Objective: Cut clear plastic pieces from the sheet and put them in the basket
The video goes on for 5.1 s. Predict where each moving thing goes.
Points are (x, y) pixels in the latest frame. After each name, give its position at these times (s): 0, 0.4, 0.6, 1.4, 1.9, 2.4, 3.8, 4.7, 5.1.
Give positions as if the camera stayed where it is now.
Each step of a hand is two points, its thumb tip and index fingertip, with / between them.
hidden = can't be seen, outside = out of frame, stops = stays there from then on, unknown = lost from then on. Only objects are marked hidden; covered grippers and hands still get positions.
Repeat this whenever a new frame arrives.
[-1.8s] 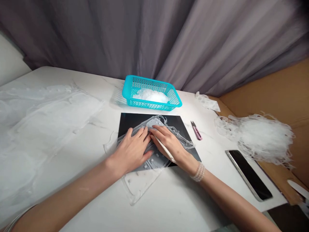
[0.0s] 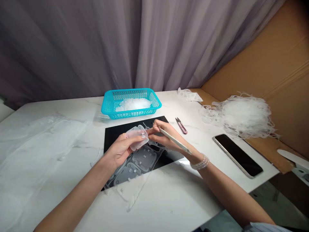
white craft knife: (174, 140) (163, 147) (174, 136) (201, 161) (189, 171) (213, 142) (157, 101) (179, 122) (159, 132)
clear molded plastic sheet: (135, 164) (137, 166) (141, 163) (143, 159) (143, 159) (143, 159) (143, 159) (143, 153) (139, 157)
clear plastic piece: (138, 137) (142, 141) (142, 136) (140, 137) (143, 138) (145, 137) (143, 94) hidden hidden
left hand: (146, 136)/(145, 132) (154, 141)/(152, 141) (154, 137)/(152, 137) (145, 131)/(144, 127) (127, 126)/(147, 126) (118, 122)/(144, 118) (137, 137)/(138, 128) (148, 138)/(144, 125) (131, 160)/(135, 147)
right hand: (150, 136)/(161, 131) (158, 135)/(162, 136) (162, 128)/(169, 130) (155, 135)/(177, 142) (152, 141)/(170, 150) (179, 117)/(188, 126) (144, 93)/(152, 95) (170, 116)/(175, 117) (139, 133)/(138, 132)

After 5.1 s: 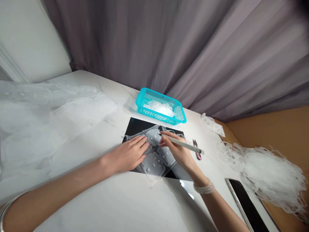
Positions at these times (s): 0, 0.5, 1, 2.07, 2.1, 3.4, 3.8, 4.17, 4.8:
white craft knife: (182, 144) (168, 138) (168, 140) (156, 157) (162, 153) (205, 148) (206, 150) (200, 158) (224, 158)
clear molded plastic sheet: (154, 157) (151, 155) (152, 155) (154, 150) (154, 152) (155, 155) stops
clear plastic piece: hidden hidden hidden hidden hidden (166, 145) (165, 146) (158, 152) (158, 153)
left hand: (146, 155)/(152, 145) (146, 156)/(153, 146) (145, 155)/(149, 144) (142, 155)/(148, 142) (142, 156)/(149, 142) (164, 145)/(166, 143) (162, 146)/(165, 144) (148, 133)/(165, 143) (146, 132)/(169, 141)
right hand: (164, 135)/(160, 134) (152, 136)/(150, 141) (154, 139)/(154, 147) (152, 140)/(147, 135) (156, 138)/(151, 133) (197, 137)/(186, 133) (198, 137)/(186, 134) (192, 145)/(176, 143) (202, 140)/(195, 141)

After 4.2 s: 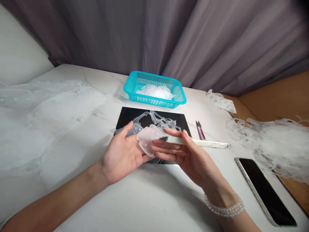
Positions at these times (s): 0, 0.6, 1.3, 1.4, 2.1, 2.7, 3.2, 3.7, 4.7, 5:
white craft knife: (196, 142) (229, 138) (215, 152) (204, 151) (183, 94) (211, 132) (219, 135) (180, 87) (184, 149) (189, 160)
clear molded plastic sheet: (150, 126) (150, 126) (150, 126) (150, 126) (150, 126) (150, 126) (150, 126) (150, 126) (144, 137) (144, 137)
clear plastic piece: (151, 140) (152, 141) (152, 142) (152, 142) (153, 91) (150, 124) (158, 128) (158, 92) hidden hidden
left hand: (135, 121)/(158, 129) (133, 120)/(160, 127) (133, 120)/(159, 128) (134, 120)/(160, 128) (133, 115)/(138, 112) (125, 113)/(133, 108) (118, 104)/(122, 116) (135, 125)/(140, 120) (153, 163)/(157, 146) (154, 163)/(157, 146)
right hand: (185, 128)/(166, 128) (201, 120)/(192, 123) (180, 129)/(172, 126) (172, 133)/(165, 129) (159, 84)/(160, 91) (158, 113)/(157, 117) (165, 119)/(164, 122) (172, 76)/(170, 82) (161, 142)/(160, 148) (163, 147)/(161, 152)

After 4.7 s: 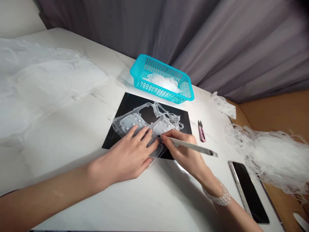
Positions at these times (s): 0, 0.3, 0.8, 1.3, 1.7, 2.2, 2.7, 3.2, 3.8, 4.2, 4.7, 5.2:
white craft knife: (188, 146) (192, 158) (165, 177) (204, 162) (254, 143) (212, 130) (213, 132) (235, 144) (225, 137) (210, 136) (218, 81) (239, 147)
clear molded plastic sheet: (147, 128) (147, 127) (148, 125) (142, 129) (142, 122) (142, 122) (142, 122) (142, 122) (142, 122) (142, 122) (147, 136) (150, 139)
clear plastic piece: hidden hidden hidden hidden (196, 136) (167, 131) (166, 134) (153, 133) (154, 136) (155, 138) (167, 75) hidden
left hand: (153, 156)/(158, 139) (153, 156)/(158, 139) (150, 156)/(153, 140) (145, 152)/(159, 140) (167, 139)/(170, 143) (160, 128)/(167, 137) (151, 121)/(168, 139) (137, 111)/(163, 124) (138, 113)/(163, 125) (141, 115)/(165, 128) (142, 122)/(150, 116) (154, 126)/(155, 131)
right hand: (164, 136)/(162, 141) (165, 141)/(163, 146) (158, 145)/(152, 135) unknown

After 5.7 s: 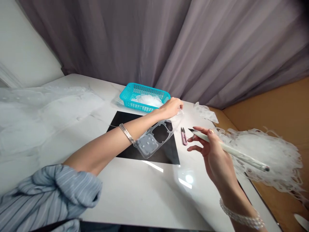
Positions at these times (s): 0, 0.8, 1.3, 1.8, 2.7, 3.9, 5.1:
white craft knife: (229, 150) (165, 157) (161, 161) (160, 169) hidden (164, 153) (179, 156)
clear molded plastic sheet: (154, 137) (145, 133) (142, 133) (144, 133) (153, 133) (149, 128) (149, 128)
left hand: (176, 108)/(182, 109) (136, 157)/(144, 151) (134, 156)/(145, 152) (136, 158)/(144, 153) (133, 156)/(143, 149) (148, 143)/(146, 147) (144, 138)/(148, 130)
right hand: (208, 129)/(195, 129) (147, 147)/(143, 150) (145, 150)/(143, 152) (145, 152)/(141, 152) unknown

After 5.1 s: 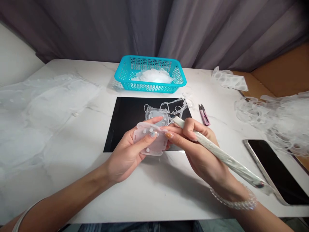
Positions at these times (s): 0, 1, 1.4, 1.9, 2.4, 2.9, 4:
white craft knife: (220, 155) (234, 138) (216, 137) (231, 152) (203, 142) (188, 63) (181, 112)
clear molded plastic sheet: (163, 114) (163, 114) (163, 114) (163, 114) (163, 114) (163, 114) (153, 122)
clear plastic piece: (150, 139) (156, 130) (157, 131) (145, 132) (144, 133) (147, 71) hidden
left hand: (157, 130)/(160, 117) (131, 114)/(160, 118) (134, 116)/(161, 120) (128, 116)/(153, 116) (129, 115)/(153, 113) (131, 114)/(145, 116) (155, 149)/(159, 133)
right hand: (169, 131)/(191, 140) (190, 113)/(207, 127) (179, 121)/(198, 129) (186, 122)/(207, 141) (162, 129)/(182, 131) (159, 65)/(173, 63) (167, 100)/(159, 99)

